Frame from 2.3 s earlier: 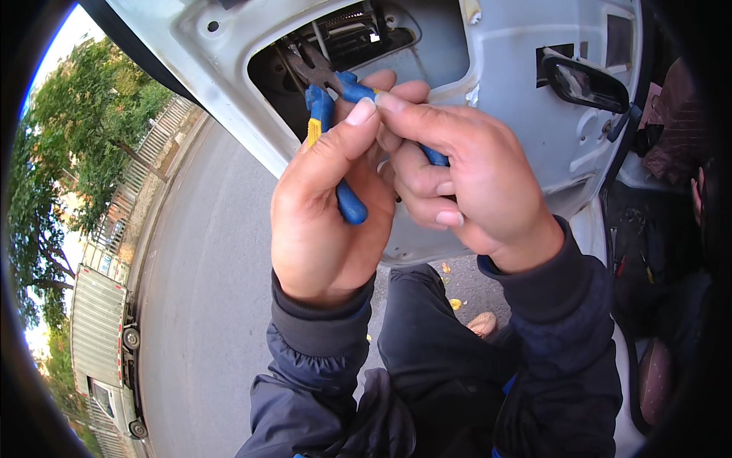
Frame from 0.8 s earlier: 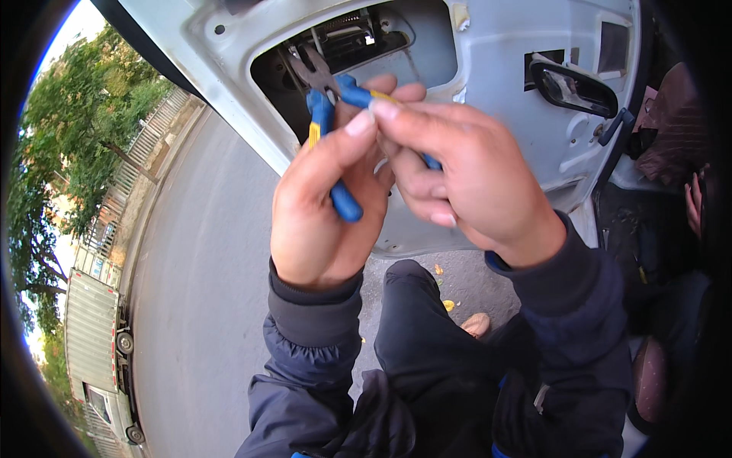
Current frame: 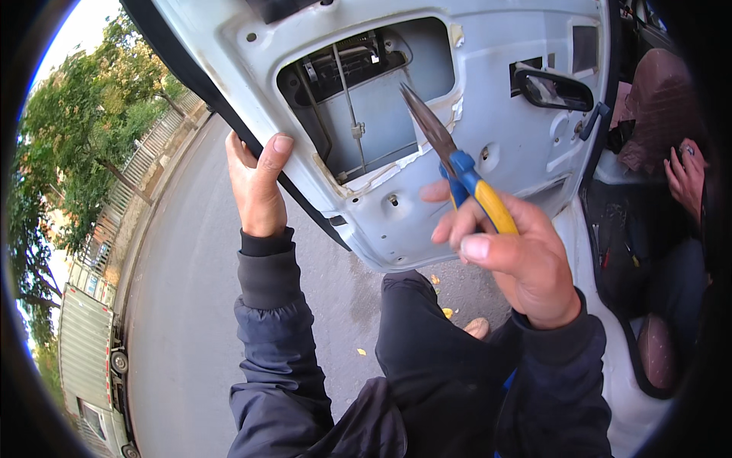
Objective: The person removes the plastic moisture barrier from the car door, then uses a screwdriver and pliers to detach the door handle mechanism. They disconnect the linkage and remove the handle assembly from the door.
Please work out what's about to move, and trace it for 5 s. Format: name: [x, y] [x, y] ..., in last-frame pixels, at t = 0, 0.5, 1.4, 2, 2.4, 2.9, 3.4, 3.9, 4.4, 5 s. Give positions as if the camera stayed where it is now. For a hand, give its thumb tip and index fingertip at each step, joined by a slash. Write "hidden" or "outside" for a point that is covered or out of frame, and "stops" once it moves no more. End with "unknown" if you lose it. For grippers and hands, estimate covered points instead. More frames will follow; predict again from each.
blue and yellow needle-nose pliers: [462, 172] [398, 132] [372, 121] [358, 131] [352, 123] [353, 122] [353, 128] [343, 130] [348, 125] [347, 124]
left hand: [280, 136]/[258, 115] [264, 141]/[209, 106] [269, 143]/[205, 103] [252, 143]/[204, 114] [257, 144]/[205, 112] [263, 144]/[202, 108] [260, 142]/[206, 108] [255, 142]/[202, 110] [259, 139]/[207, 109] [260, 137]/[206, 107]
right hand: [480, 246]/[449, 234] [428, 230]/[435, 183] [411, 241]/[458, 256] [395, 261]/[443, 272] [402, 261]/[444, 264] [397, 231]/[447, 236] [375, 227]/[436, 232] [372, 239]/[428, 242] [381, 229]/[404, 228] [386, 216]/[405, 182]

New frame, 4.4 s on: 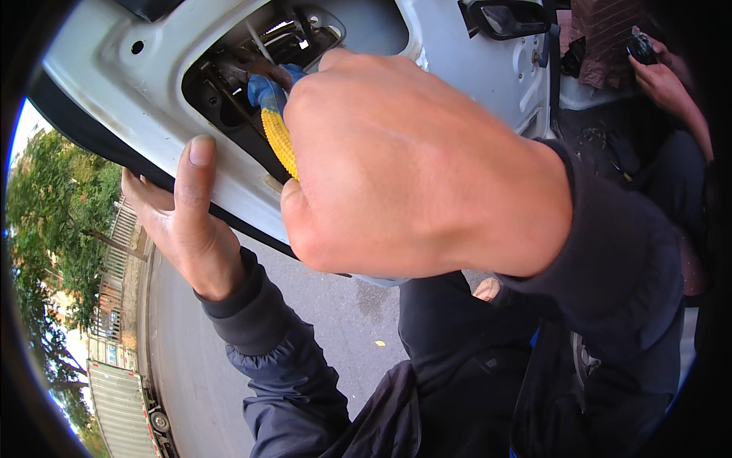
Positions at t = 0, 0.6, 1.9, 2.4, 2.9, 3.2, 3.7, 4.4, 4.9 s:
blue and yellow needle-nose pliers: [277, 94] [278, 96] [279, 99] [284, 99] [280, 97] [313, 114] [365, 170] [449, 309] [448, 304]
left hand: [201, 138]/[156, 132] [201, 135]/[154, 130] [207, 133]/[156, 125] [206, 133]/[156, 126] [203, 128]/[156, 123] [204, 132]/[158, 126] [171, 150]/[159, 139] [143, 182]/[161, 148] [170, 161]/[157, 140]
right hand: [339, 187]/[366, 182] [341, 174]/[355, 137] [347, 187]/[380, 184] [324, 180]/[364, 172] [331, 181]/[367, 179] [343, 181]/[368, 168] [406, 240]/[393, 196] [452, 324]/[442, 321] [446, 318]/[427, 311]

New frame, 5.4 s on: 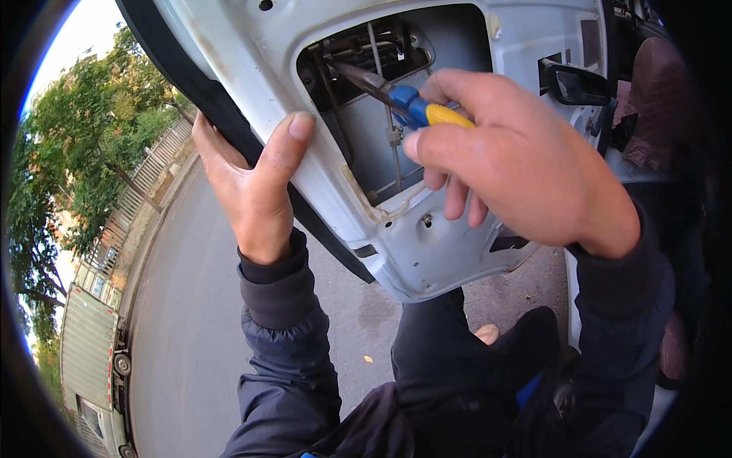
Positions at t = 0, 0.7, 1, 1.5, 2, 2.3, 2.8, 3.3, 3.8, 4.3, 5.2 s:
blue and yellow needle-nose pliers: [412, 110] [352, 108] [340, 108] [378, 76] [332, 101] [352, 103] [364, 92] [374, 102] [364, 94] [352, 94] [342, 74]
left hand: [304, 109]/[234, 85] [291, 111]/[248, 89] [287, 118]/[255, 96] [293, 106]/[241, 84] [280, 120]/[242, 84] [286, 106]/[241, 83] [279, 105]/[245, 86] [287, 106]/[237, 83] [283, 107]/[244, 86] [285, 107]/[244, 80] [269, 112]/[239, 88]
right hand: [426, 157]/[435, 148] [342, 180]/[352, 196] [316, 216]/[327, 232] [397, 129]/[411, 119] [290, 180]/[320, 167] [322, 162]/[344, 156] [366, 132]/[387, 127] [378, 147]/[399, 113] [343, 157]/[365, 134] [345, 144]/[369, 129] [327, 144]/[349, 143]

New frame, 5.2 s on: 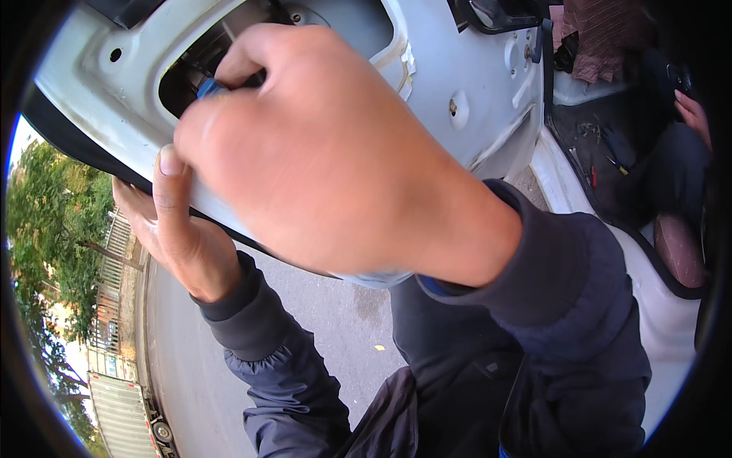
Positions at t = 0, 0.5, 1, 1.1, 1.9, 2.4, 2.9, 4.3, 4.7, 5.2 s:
blue and yellow needle-nose pliers: [209, 89] [287, 112] [369, 144] [408, 148] [510, 224] [511, 265] [515, 266] [521, 283] [510, 278] [510, 283]
black door handle assembly: [223, 40] [223, 40] [223, 40] [223, 40] [223, 40] [271, 77] [252, 91] [254, 241] stops
bent metal linkage rod: hidden hidden [277, 137] [326, 166] stops
left hand: [163, 155]/[141, 138] [171, 161]/[139, 146] [169, 147]/[142, 141] [175, 149]/[142, 141] [136, 186]/[155, 146] [219, 99]/[216, 83] [203, 113]/[208, 97] [366, 331]/[371, 323] [371, 334]/[374, 327] [362, 320]/[365, 310]
right hand: [216, 169]/[242, 158] [217, 180]/[235, 133] [384, 196]/[366, 106] [414, 199]/[397, 107] [508, 249]/[501, 218] [507, 285]/[507, 262] [511, 284]/[512, 259] [518, 296]/[517, 275] [507, 293]/[506, 272] [506, 297]/[507, 277]

